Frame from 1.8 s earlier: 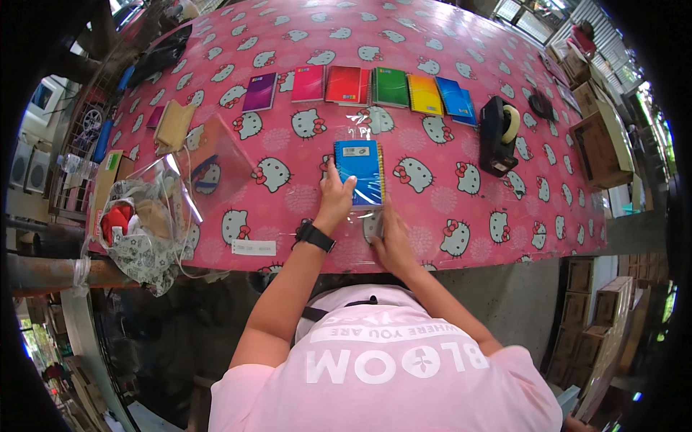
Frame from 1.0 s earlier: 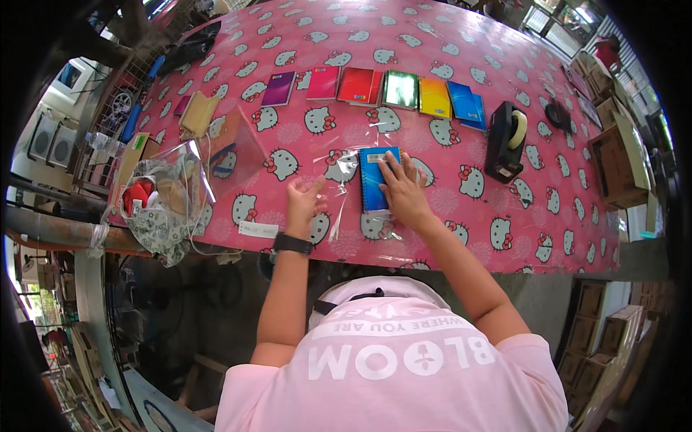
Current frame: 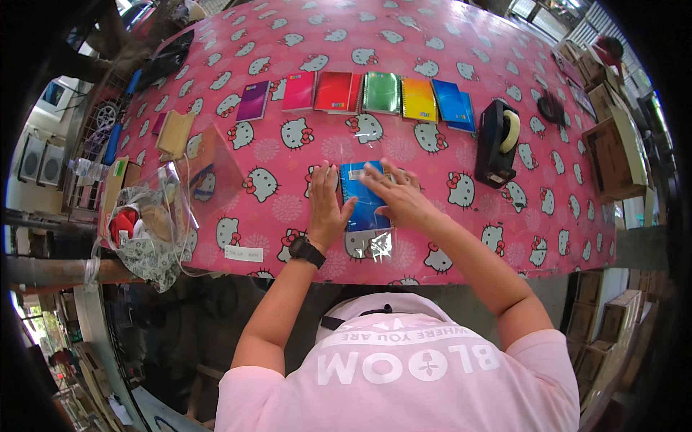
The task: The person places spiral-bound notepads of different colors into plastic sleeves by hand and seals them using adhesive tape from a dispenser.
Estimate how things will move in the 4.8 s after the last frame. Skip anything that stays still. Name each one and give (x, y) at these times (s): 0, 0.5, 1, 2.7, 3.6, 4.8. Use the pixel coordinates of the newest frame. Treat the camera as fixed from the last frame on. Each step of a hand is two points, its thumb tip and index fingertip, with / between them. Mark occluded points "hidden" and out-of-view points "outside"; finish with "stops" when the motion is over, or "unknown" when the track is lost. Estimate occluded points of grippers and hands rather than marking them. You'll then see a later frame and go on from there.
stack of spiral notepads with blue and purple outer covers: (364, 197) (365, 201) (368, 196) (385, 203) (391, 210) (389, 210)
clear plastic sheet: (365, 199) (365, 202) (382, 205) (392, 214) (413, 215) (413, 217)
left hand: (352, 197)/(336, 166) (370, 208)/(364, 171) (365, 207)/(365, 171) (384, 233)/(368, 187) (350, 245)/(376, 212) (334, 233)/(371, 210)
right hand: (376, 214)/(367, 181) (364, 224)/(366, 163) (497, 162)/(517, 156) (397, 225)/(404, 182) (425, 240)/(391, 227) (421, 247)/(389, 231)

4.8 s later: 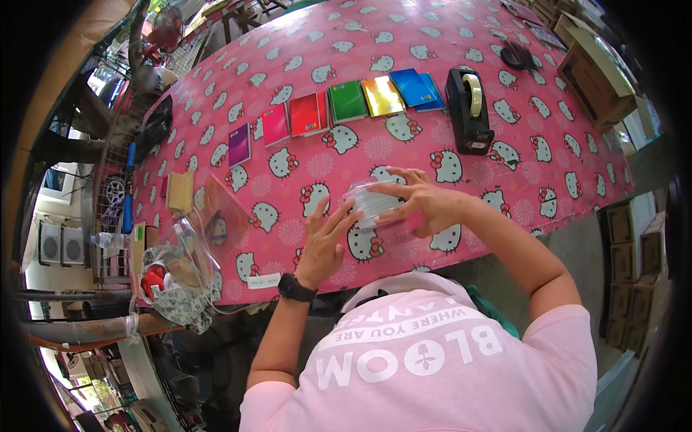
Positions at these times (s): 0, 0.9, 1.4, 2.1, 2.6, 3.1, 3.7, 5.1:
left hand: (335, 241)/(359, 210) (350, 251)/(357, 216) (361, 244)/(378, 208) (338, 239)/(359, 219) (342, 238)/(379, 214) (345, 239)/(382, 214) (356, 242)/(387, 212) (371, 212)/(367, 196)
right hand: (418, 231)/(380, 224) (426, 231)/(389, 222) (416, 236)/(378, 230) (416, 236)/(377, 233) (463, 117)/(457, 112) (484, 140)/(484, 144) (372, 199)/(390, 191) (380, 223)/(384, 203)

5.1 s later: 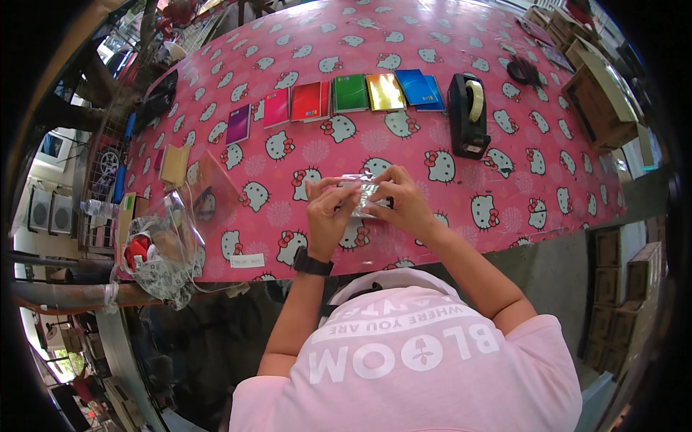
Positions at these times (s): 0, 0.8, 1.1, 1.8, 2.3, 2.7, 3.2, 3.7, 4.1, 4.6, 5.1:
stack of spiral notepads with blue and purple outer covers: (363, 198) (368, 198) (366, 201) (369, 196) (398, 172) (403, 186) (398, 189) (406, 185) (397, 189) (400, 192) (404, 187)
clear plastic sheet: (363, 194) (368, 195) (366, 197) (368, 193) (400, 171) (403, 184) (398, 180) (409, 182) (396, 186) (400, 186) (405, 181)
left hand: (361, 201)/(358, 185) (384, 230)/(376, 191) (379, 233)/(373, 193) (382, 233)/(376, 189) (383, 204)/(344, 140) (381, 194)/(352, 142) (392, 158)/(396, 145) (408, 208)/(406, 191) (359, 224)/(372, 203) (363, 222)/(395, 194) (375, 218)/(408, 194)
right hand: (368, 212)/(374, 192) (483, 123)/(486, 129) (486, 146)/(484, 149) (365, 182)/(377, 181) (419, 199)/(420, 176) (410, 182)/(410, 156) (416, 176)/(417, 159) (460, 205)/(442, 187) (435, 211)/(406, 200) (417, 185)/(399, 177) (481, 124)/(482, 131)

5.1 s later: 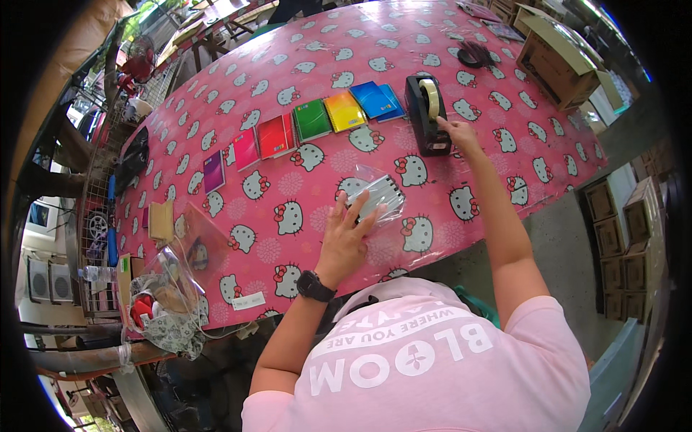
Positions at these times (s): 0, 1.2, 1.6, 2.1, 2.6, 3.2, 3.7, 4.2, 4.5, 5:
left hand: (357, 237)/(382, 207) (367, 237)/(370, 205) (353, 202)/(345, 189) (358, 207)/(352, 185) (368, 220)/(367, 207) (351, 196)/(323, 173) (397, 239)/(388, 200) (397, 243)/(391, 203) (392, 241)/(388, 200) (389, 237)/(385, 195)
right hand: (440, 119)/(443, 125) (399, 215)/(397, 199) (380, 176)/(379, 174) (366, 198)/(356, 187) (379, 221)/(376, 210) (369, 193)/(373, 179) (442, 128)/(446, 129) (420, 160)/(418, 165) (368, 192)/(385, 179) (369, 194)/(383, 184)

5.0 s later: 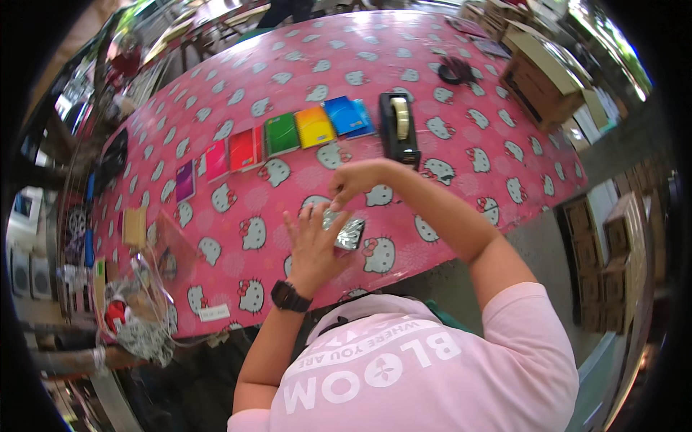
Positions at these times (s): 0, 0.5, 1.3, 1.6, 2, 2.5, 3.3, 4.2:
stack of spiral notepads with blue and purple outer covers: (341, 230) (399, 214) (502, 155) stops
clear plastic sheet: (341, 228) (397, 209) (502, 155) stops
clear plastic sheet: (146, 279) (146, 279) (143, 294) (142, 291) (142, 293) (136, 291) (162, 280) (186, 245)
clear plastic sheets: (173, 248) (173, 248) (173, 248) (173, 248) (173, 248) (173, 248) (173, 248) (143, 261)
left hand: (352, 256)/(348, 215) (400, 203)/(370, 159) (179, 290)/(168, 298) (176, 301)/(165, 307) (166, 323)/(161, 324) (153, 314)/(151, 316) (158, 283)/(160, 283) (146, 275)/(149, 276)
right hand: (334, 212)/(349, 202) (406, 242)/(417, 194) (339, 145)/(331, 136) (199, 278)/(187, 274) (176, 309)/(176, 307) (163, 303)/(166, 303) (162, 271)/(168, 274) (219, 175)/(218, 175)

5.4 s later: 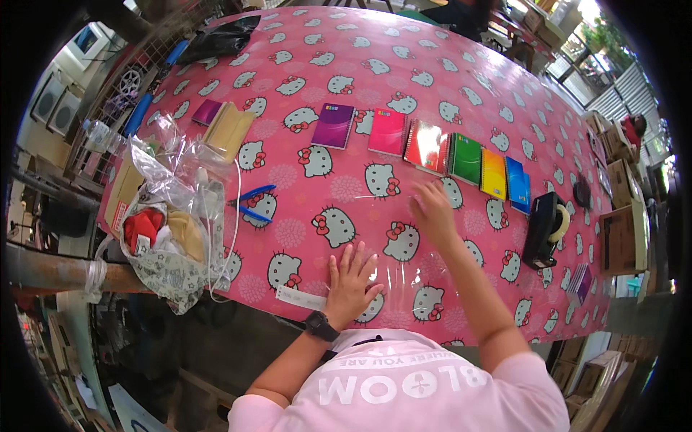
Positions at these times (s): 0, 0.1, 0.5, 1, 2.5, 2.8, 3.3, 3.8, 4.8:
clear plastic sheet: (395, 259) (397, 253) (422, 260) stops
purple spiral notepad: (333, 126) (333, 126) (336, 125) (372, 237) (376, 247) (381, 234) (377, 240) (373, 231) (381, 220)
pink spiral notepad: (387, 132) (387, 132) (387, 132) (383, 133) (407, 266) (400, 266) (398, 266) (377, 282) hidden
red spiral notepads: (428, 147) (428, 147) (428, 147) (428, 147) (428, 147) (426, 145) (427, 168) (397, 249) (413, 237)
green spiral notepad: (465, 159) (465, 159) (465, 159) (465, 159) (465, 159) (465, 159) (465, 159) (465, 157) (396, 258)
left hand: (378, 286)/(375, 257) (378, 276)/(376, 251) (325, 211)/(313, 193) (364, 231)/(361, 223) (365, 224)/(378, 231) (387, 249)/(376, 238) (351, 223)/(373, 238) (386, 247)/(376, 237) (384, 250)/(377, 232)
right hand: (407, 201)/(408, 185) (365, 165)/(369, 141) (329, 132)/(343, 117) (383, 132)/(399, 111) (404, 238)/(394, 235) (432, 143)/(443, 126) (436, 181)/(440, 169) (451, 161)/(463, 155) (419, 226)/(415, 218)

